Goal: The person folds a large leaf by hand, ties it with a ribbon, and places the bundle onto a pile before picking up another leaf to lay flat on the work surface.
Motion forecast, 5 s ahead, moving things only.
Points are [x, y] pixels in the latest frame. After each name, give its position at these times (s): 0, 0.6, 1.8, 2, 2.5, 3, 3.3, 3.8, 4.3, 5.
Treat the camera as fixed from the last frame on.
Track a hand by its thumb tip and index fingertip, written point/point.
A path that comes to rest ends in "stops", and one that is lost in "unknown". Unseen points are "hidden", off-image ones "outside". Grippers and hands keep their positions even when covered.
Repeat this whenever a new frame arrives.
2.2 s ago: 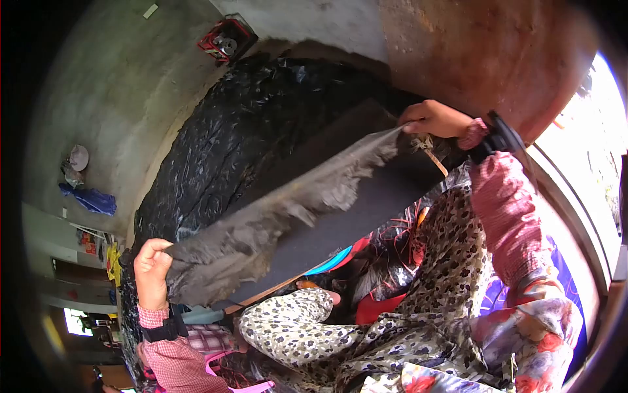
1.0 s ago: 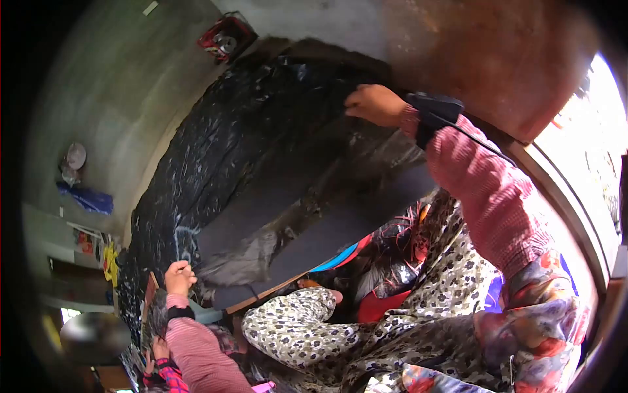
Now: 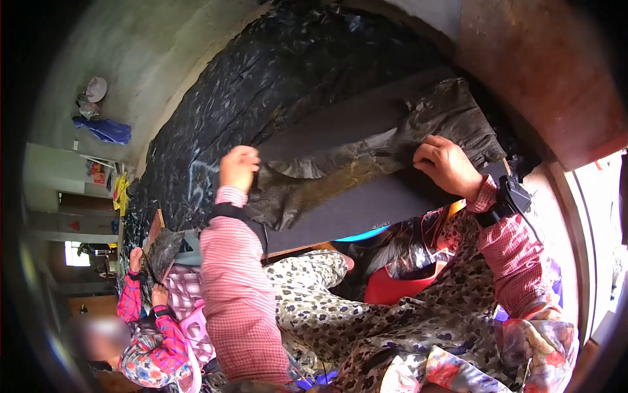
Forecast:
large dark olive leaf: [368, 160] [360, 172] [390, 183] [395, 178] [394, 158] [364, 170] [347, 174] [353, 159] [353, 166] [358, 158]
dark grey foam mat: [363, 187] [363, 187] [363, 187] [363, 187] [363, 187] [363, 187] [363, 187] [352, 171] [358, 178] [359, 163]
left hand: [251, 159]/[253, 154] [169, 286]/[169, 282] [272, 249]/[271, 237] [319, 201]/[319, 185] [290, 147]/[287, 142] [260, 242]/[252, 237] [206, 226]/[205, 220] [219, 243]/[222, 249] [247, 256]/[243, 250] [311, 219]/[306, 208]
right hand: [420, 167]/[422, 162] [419, 168]/[416, 162] [443, 189]/[438, 183] [434, 197]/[432, 189] [431, 197]/[427, 183] [409, 208]/[399, 193] [412, 200]/[404, 182] [434, 211]/[416, 189] [442, 190]/[435, 174] [415, 185]/[417, 177]

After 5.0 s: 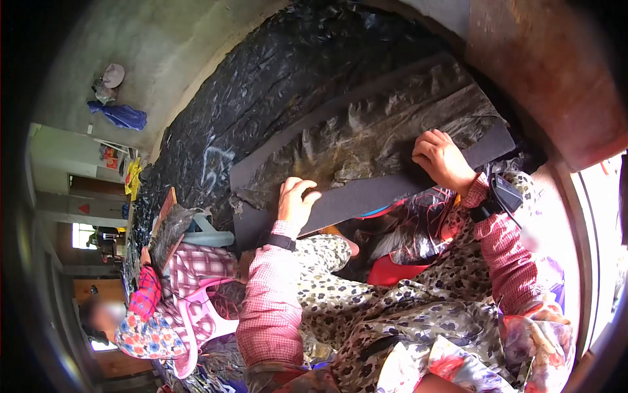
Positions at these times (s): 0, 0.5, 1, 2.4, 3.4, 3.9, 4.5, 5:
large dark olive leaf: [363, 138] [371, 135] [356, 146] [379, 138] [398, 133] [403, 135] [405, 133] [388, 149]
left hand: [316, 196]/[312, 184] [298, 181]/[302, 180] [270, 212]/[270, 221] [339, 171]/[339, 175] [364, 218]/[368, 199] [363, 217]/[368, 200] [364, 216]/[369, 198] [318, 214]/[319, 204]
right hand: [416, 165]/[418, 157] [414, 146]/[419, 142] [415, 137]/[422, 134] [422, 154]/[426, 150] [509, 127]/[502, 117] [498, 123]/[497, 115] [515, 136]/[514, 130] [500, 127]/[502, 120]

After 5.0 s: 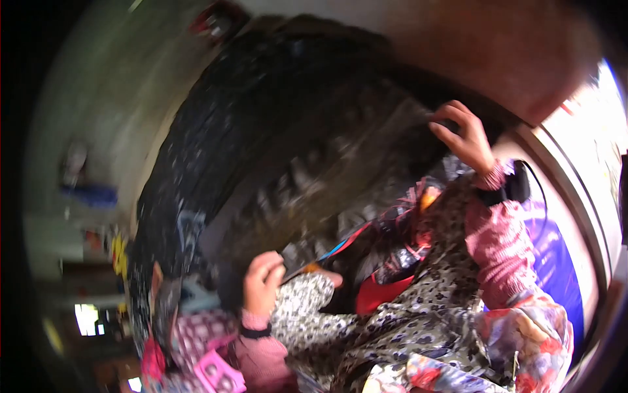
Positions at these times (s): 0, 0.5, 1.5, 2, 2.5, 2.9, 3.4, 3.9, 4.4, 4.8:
large dark olive leaf: [329, 187] [309, 202] [293, 207] stops
large dark olive leaf: hidden hidden hidden hidden hidden [278, 334] [255, 358] [200, 377] [208, 377] [223, 379]
left hand: [278, 270]/[276, 261] [223, 250]/[228, 261] [232, 301]/[220, 294] outside [312, 364]/[309, 363] [284, 335]/[274, 330] [246, 369]/[247, 369] outside outside [183, 373]/[180, 369]
right hand: [432, 131]/[434, 122] [352, 214]/[340, 195] [352, 213]/[343, 196] [341, 248]/[329, 243] [351, 293]/[345, 291] [366, 284]/[365, 281] [367, 276]/[366, 271] [359, 276]/[358, 271] [360, 277]/[360, 273] [370, 270]/[371, 265]

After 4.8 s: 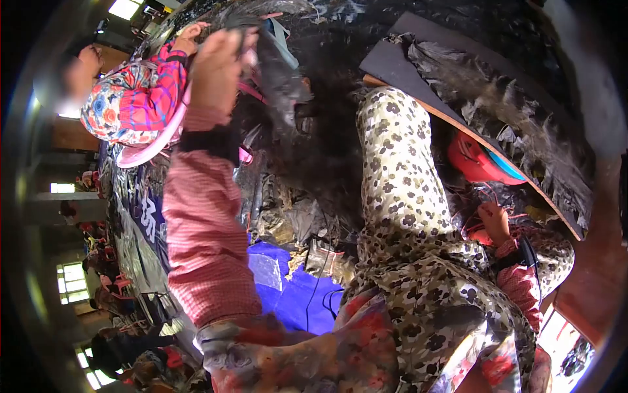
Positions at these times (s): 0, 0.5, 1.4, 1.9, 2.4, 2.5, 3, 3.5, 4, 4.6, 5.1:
large dark olive leaf: [285, 103] [319, 142] [317, 136] [317, 136] [315, 145] [305, 142] [277, 127] [308, 109] [296, 106] [308, 126] [275, 129]
left hand: [235, 38]/[238, 31] [302, 126]/[298, 124] [320, 157]/[315, 151] [307, 178]/[308, 177] [315, 175]/[312, 177] [307, 170]/[303, 172] [224, 63]/[229, 56] [247, 92]/[249, 87] [219, 75]/[222, 71] [317, 149]/[314, 143] [244, 124]/[243, 116]
right hand: [480, 210]/[481, 208] [480, 219]/[481, 217] [477, 224]/[478, 223] [476, 224]/[477, 223] [476, 228]/[478, 229] [476, 227]/[477, 227] [474, 218]/[474, 215] [474, 217]/[474, 214] [473, 219]/[473, 216] [475, 230]/[477, 229] [470, 229]/[471, 227]

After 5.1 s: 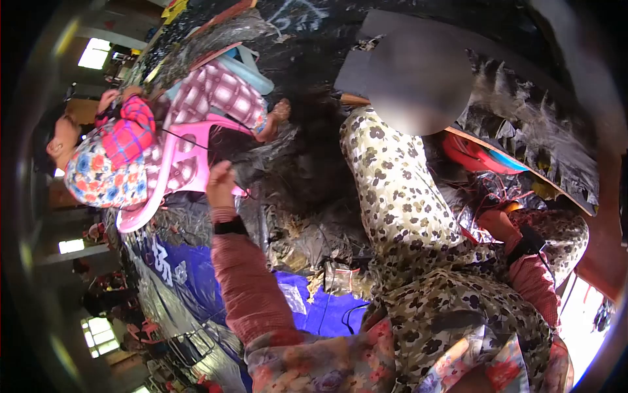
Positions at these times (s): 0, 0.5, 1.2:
large dark olive leaf: [260, 182] [161, 175] outside
right hand: [479, 225]/[480, 222] [478, 200]/[477, 196] [392, 152]/[385, 127]

